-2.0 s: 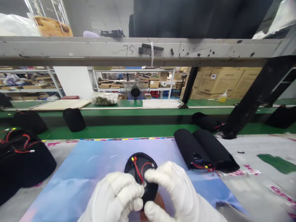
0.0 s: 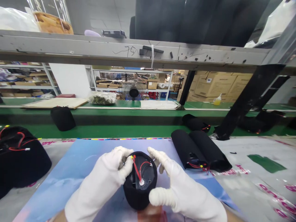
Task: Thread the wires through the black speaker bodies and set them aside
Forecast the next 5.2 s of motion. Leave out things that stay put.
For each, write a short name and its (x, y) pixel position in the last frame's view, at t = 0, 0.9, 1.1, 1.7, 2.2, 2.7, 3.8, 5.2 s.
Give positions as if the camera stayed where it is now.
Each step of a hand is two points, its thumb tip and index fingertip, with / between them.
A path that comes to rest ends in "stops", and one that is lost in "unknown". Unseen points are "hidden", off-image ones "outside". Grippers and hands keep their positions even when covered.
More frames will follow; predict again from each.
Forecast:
black speaker body with wires: (140, 180) (125, 120) (128, 120) stops
black speaker body with wires: (187, 149) (187, 149) (187, 149) (170, 154) (152, 194) (149, 181) (152, 180) (152, 184)
left hand: (131, 158)/(134, 158) (110, 144)/(113, 144) (111, 145)/(114, 146) (129, 161)/(128, 154) (133, 162)/(141, 165) (146, 179)/(143, 164) (163, 214)/(142, 151) (156, 188)/(146, 153)
right hand: (146, 201)/(150, 152) (128, 113)/(132, 108) (135, 115)/(139, 111) (163, 157)/(170, 131) (158, 205)/(148, 180) (153, 182)/(149, 168) (148, 213)/(150, 160) (163, 189)/(153, 154)

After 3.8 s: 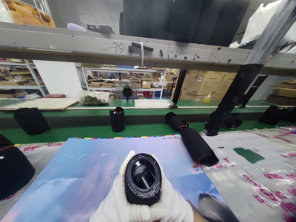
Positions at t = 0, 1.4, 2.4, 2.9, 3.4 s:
black speaker body with wires: (143, 179) (143, 184) (143, 187) (144, 177) (139, 178)
left hand: (151, 215)/(134, 151) (146, 189)/(137, 153) (128, 159)/(129, 144) (127, 189)/(118, 148) (125, 178)/(127, 151)
right hand: (139, 214)/(142, 160) (153, 188)/(144, 154) (156, 162)/(143, 151) (155, 195)/(166, 149) (152, 194)/(162, 159)

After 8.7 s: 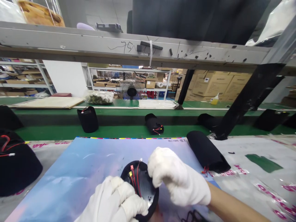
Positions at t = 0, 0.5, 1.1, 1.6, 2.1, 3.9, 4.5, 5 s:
black speaker body with wires: (140, 188) (140, 196) (136, 197) (135, 201) (125, 166) (121, 118) stops
black speaker body with wires: (154, 124) (154, 124) (154, 124) (154, 124) (154, 124) (203, 152) (208, 153) (208, 153)
black speaker body with wires: (208, 121) (208, 121) (208, 121) (208, 121) (208, 121) (208, 121) (204, 123) (202, 126)
right hand: (166, 188)/(162, 190) (156, 199)/(160, 204) (145, 164)/(146, 167) (171, 192)/(155, 149) (120, 190)/(130, 141) (195, 142)/(196, 131) (204, 124)/(209, 119) (201, 121)/(209, 117)

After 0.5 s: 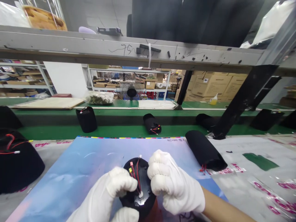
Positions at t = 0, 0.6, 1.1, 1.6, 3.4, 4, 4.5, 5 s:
black speaker body with wires: (138, 187) (136, 190) (134, 192) (125, 162) (121, 118) stops
black speaker body with wires: (152, 124) (152, 124) (152, 124) (152, 124) (199, 150) (203, 151) stops
black speaker body with wires: (206, 121) (206, 121) (206, 121) (206, 121) (206, 121) (201, 122) (200, 125) (222, 148)
left hand: (136, 208)/(133, 191) (113, 207)/(113, 194) (131, 212)/(125, 201) unknown
right hand: (153, 192)/(158, 197) (144, 161)/(145, 164) (168, 186)/(154, 147) (121, 185)/(130, 140) (192, 140)/(194, 131) (202, 123)/(207, 118) (199, 120)/(207, 117) (222, 149)/(231, 151)

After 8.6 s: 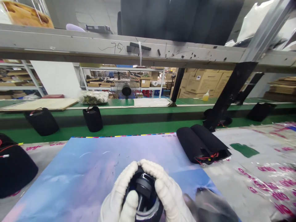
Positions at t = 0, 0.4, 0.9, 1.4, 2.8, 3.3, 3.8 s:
black speaker body with wires: (143, 194) (142, 194) (142, 192) (143, 187) (151, 181) (151, 180) (149, 181)
left hand: (128, 188)/(131, 168) (120, 175)/(131, 160) (123, 169)/(130, 161) (107, 178)/(100, 154) unknown
right hand: (157, 185)/(148, 166) (153, 181)/(144, 163) (160, 175)/(144, 163) (164, 190)/(163, 153) (146, 167)/(138, 146) unknown

